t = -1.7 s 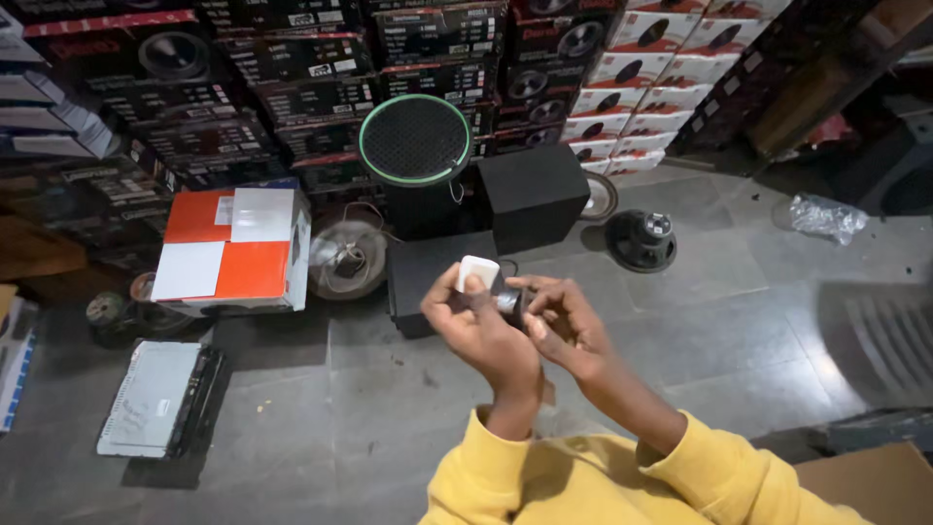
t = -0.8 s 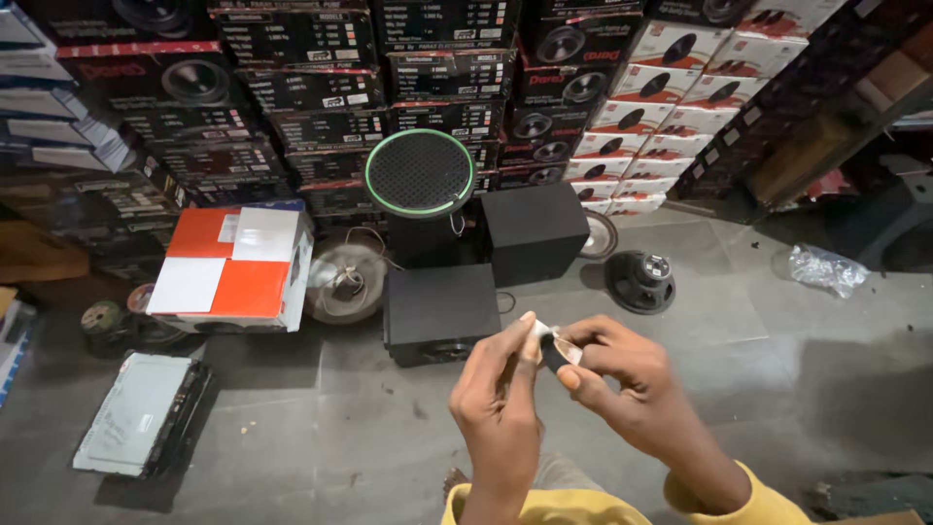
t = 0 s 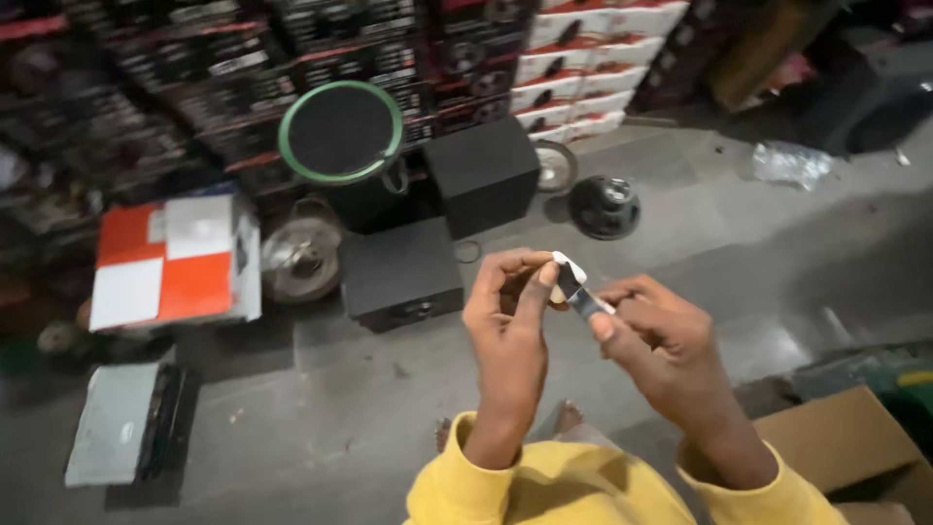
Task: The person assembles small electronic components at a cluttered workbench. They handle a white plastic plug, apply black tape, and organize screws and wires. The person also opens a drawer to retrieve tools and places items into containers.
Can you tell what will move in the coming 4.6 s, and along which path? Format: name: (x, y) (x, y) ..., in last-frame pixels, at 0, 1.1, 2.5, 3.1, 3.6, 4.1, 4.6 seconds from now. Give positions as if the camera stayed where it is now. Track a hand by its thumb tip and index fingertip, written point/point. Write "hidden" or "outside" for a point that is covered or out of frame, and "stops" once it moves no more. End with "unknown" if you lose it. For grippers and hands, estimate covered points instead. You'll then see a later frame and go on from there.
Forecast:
white plug adapter with black tape: (566, 276) outside outside outside outside outside outside
black tape roll: (595, 308) outside outside outside outside outside outside
left hand: (546, 273)/(545, 265) outside outside outside outside outside outside
right hand: (598, 324)/(607, 340) outside outside outside outside outside outside

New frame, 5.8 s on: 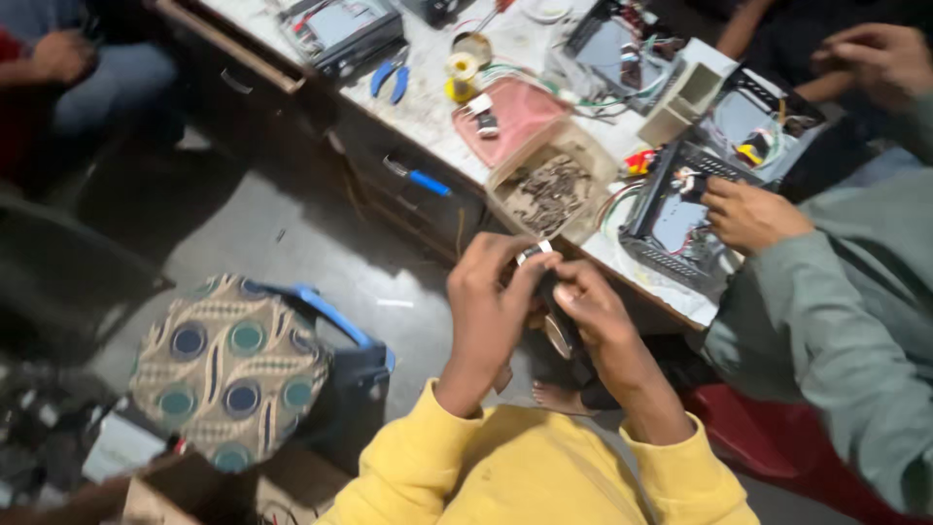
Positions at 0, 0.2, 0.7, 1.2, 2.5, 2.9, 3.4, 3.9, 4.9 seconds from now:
white plug adapter with black tape: (534, 257) (561, 242) hidden hidden (539, 160) (524, 110) (540, 110) (550, 120) (680, 309)
black tape roll: (558, 332) (578, 310) hidden hidden hidden hidden hidden hidden hidden
white plug adapter with black tape: (483, 118) (483, 118) (483, 118) (483, 118) (483, 118) (488, 115) (495, 111) (529, 119) (652, 278)
left hand: (542, 257)/(534, 245) (571, 244)/(561, 236) (499, 279)/(488, 301) (424, 238)/(419, 254) (537, 108)/(544, 133) (494, 114)/(491, 86) (485, 75)/(500, 87) (513, 59)/(540, 88) (656, 250)/(663, 256)
right hand: (560, 295)/(549, 280) (562, 274)/(554, 271) (483, 317)/(483, 325) (521, 334)/(501, 331) (556, 140)/(550, 155) (547, 101)/(539, 104) (553, 107)/(543, 109) (557, 127)/(565, 118) (695, 319)/(698, 298)

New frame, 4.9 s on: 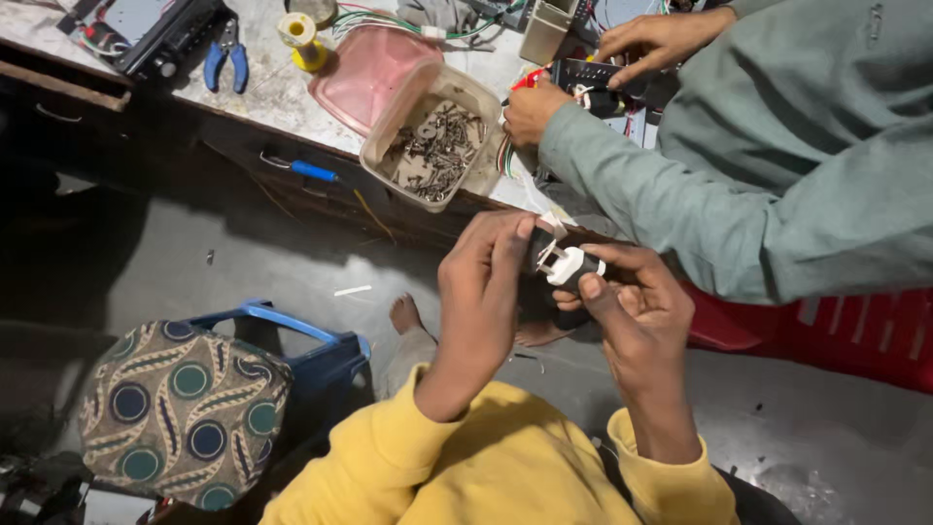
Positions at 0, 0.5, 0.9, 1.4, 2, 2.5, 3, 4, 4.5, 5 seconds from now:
white plug adapter with black tape: (574, 267) (583, 286) (545, 252) (403, 282) (415, 270) (415, 284) hidden hidden hidden hidden
white plug adapter with black tape: (542, 238) (558, 254) (532, 226) (383, 263) (411, 248) (407, 272) hidden hidden hidden hidden
wooden drawer with compartments: hidden hidden hidden (505, 241) (502, 244) (491, 282) (485, 270) stops
beige buffing disc with blue label: hidden hidden hidden hidden hidden hidden hidden (353, 117) (355, 98) (317, 120)
flat metal strip: hidden hidden hidden hidden hidden hidden hidden (478, 280) (493, 293) (457, 275)
left hand: (520, 220)/(534, 220) (530, 255)/(550, 249) (495, 221)/(517, 228) (367, 252)/(391, 255) (402, 220)/(410, 231) (403, 237)/(420, 240) (426, 278)/(425, 251) (408, 278)/(407, 246) (407, 272)/(407, 255) (379, 271)/(383, 251)
right hand: (589, 275)/(592, 249) (601, 297)/(609, 268) (561, 273)/(563, 248) (487, 260)/(499, 228) (477, 281)/(485, 266) (459, 359)/(463, 353) (472, 272)/(474, 265) (478, 267)/(489, 262) (499, 298)/(507, 294) (470, 283)/(480, 273)

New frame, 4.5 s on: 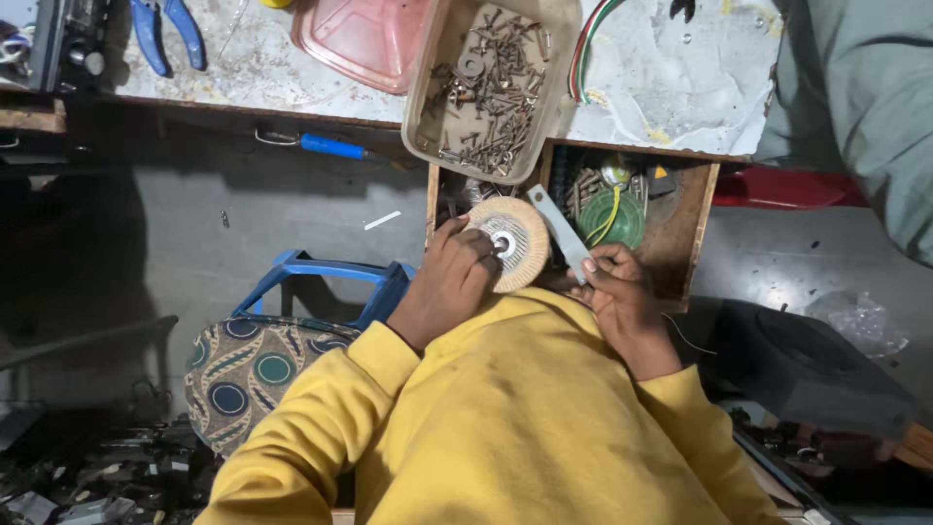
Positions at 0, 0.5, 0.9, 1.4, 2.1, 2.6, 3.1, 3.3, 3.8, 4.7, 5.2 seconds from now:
wooden drawer with compartments: (566, 233) (566, 233) (566, 233) (562, 234) (556, 276) stops
beige buffing disc with blue label: (504, 244) (473, 255) (552, 264) (606, 285) (597, 337) (553, 323) (547, 206) stops
flat metal strip: (561, 233) (517, 265) (482, 291) stops
small clear plastic bag: hidden hidden hidden hidden hidden hidden hidden (526, 316) (539, 385) (447, 273) (522, 270)
left hand: (494, 280)/(492, 263) (462, 286)/(463, 267) (505, 314)/(487, 273) (483, 307)/(478, 306) (474, 381)/(476, 375) (494, 362)/(491, 332) (477, 263)/(478, 254) (513, 311)/(510, 294) (515, 403)/(501, 335) (434, 296)/(431, 267) (482, 315)/(484, 300)
right hand: (590, 263)/(596, 254) (557, 259)/(564, 241) (568, 277)/(581, 271) (611, 293)/(627, 293) (601, 331)/(616, 332) (567, 297)/(568, 287) (562, 319)/(559, 309) (550, 348)/(555, 315) (538, 402)/(577, 349) (576, 300)/(568, 287) (559, 263)/(544, 239)

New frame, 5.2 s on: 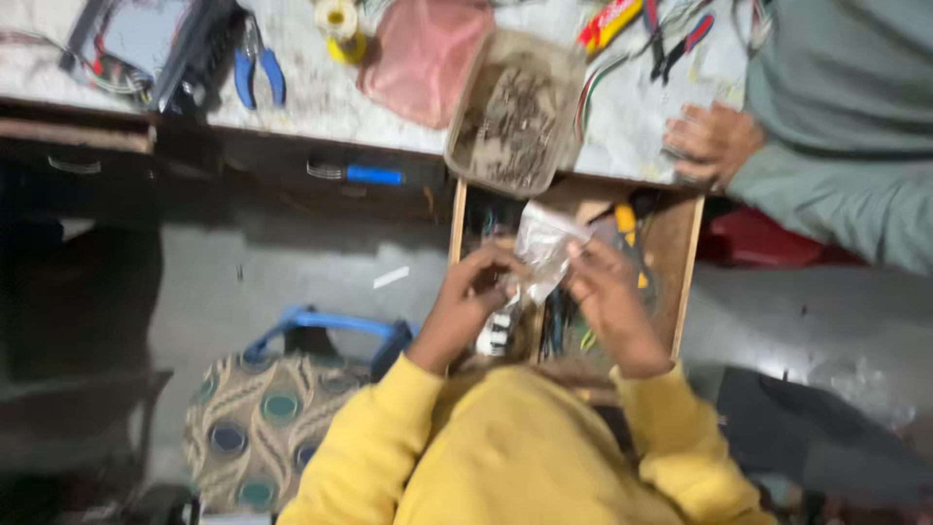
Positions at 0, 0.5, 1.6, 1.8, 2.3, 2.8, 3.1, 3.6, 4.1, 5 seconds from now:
wooden drawer with compartments: (569, 298) (569, 298) (569, 298) (569, 298) (569, 298) (569, 298) (569, 298) (573, 275) (571, 259) (621, 210)
small clear plastic bag: (545, 248) (507, 269) hidden hidden hidden hidden hidden hidden hidden hidden
green disc: (634, 335) (634, 335) (528, 287) (508, 300) (519, 296) (519, 296) (519, 296) (519, 296) (519, 296) hidden
green and blue wire with connector: (487, 218) (487, 218) (487, 218) (487, 218) (515, 240) (568, 288) (547, 288) (528, 241) hidden hidden
clear plastic tub of screws: (515, 114) (515, 114) (515, 114) (515, 114) (515, 114) (515, 114) (515, 114) (515, 114) (515, 114) (531, 142)
pink plastic lid: (423, 61) (423, 61) (423, 61) (423, 61) (423, 61) (423, 61) (423, 61) (423, 61) (423, 61) (440, 48)
left hand: (510, 290)/(512, 275) (484, 279)/(485, 269) (510, 292)/(496, 265) (499, 308)/(479, 276) (503, 237)/(518, 235) (549, 293)/(555, 264) (537, 292)/(529, 269) (531, 307)/(516, 310) (522, 345)/(513, 340) (517, 200)/(478, 198)
right hand: (577, 247)/(561, 230) (560, 303)/(563, 295) (534, 308)/(545, 274) (520, 232)/(531, 220) (529, 256)/(532, 249) (572, 321)/(569, 306) (556, 330)/(575, 307) (589, 325)/(596, 309) (595, 343)/(610, 340) (493, 20)/(506, 11)

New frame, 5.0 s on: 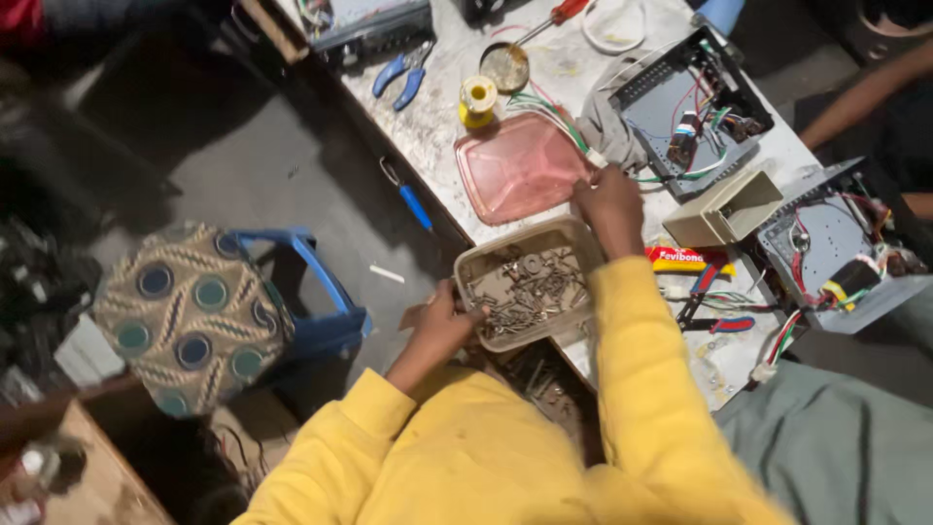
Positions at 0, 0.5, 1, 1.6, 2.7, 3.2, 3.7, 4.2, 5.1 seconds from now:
clear plastic tub of screws: (528, 283) (532, 276) (481, 302) (523, 294) (531, 279) (535, 273) (530, 221) (523, 231) hidden
pink plastic lid: (522, 166) (536, 150) (542, 254) (542, 276) (545, 259) (551, 259) (542, 202) (530, 195) (524, 139)
left hand: (485, 311)/(463, 284) (474, 304)/(476, 267) (493, 241)/(493, 223) (496, 244)/(508, 227) (560, 206)/(564, 188) (472, 270)/(468, 262) (469, 220)/(456, 233) (468, 222)/(444, 233) (580, 187)/(569, 186)
right hand: (580, 180)/(595, 182) (612, 168)/(626, 165) (515, 341)/(535, 336) (547, 338)/(561, 342) (616, 270)/(622, 270) (537, 334)/(536, 341) (519, 285)/(522, 298) (529, 302)/(524, 307) (624, 238)/(641, 262)

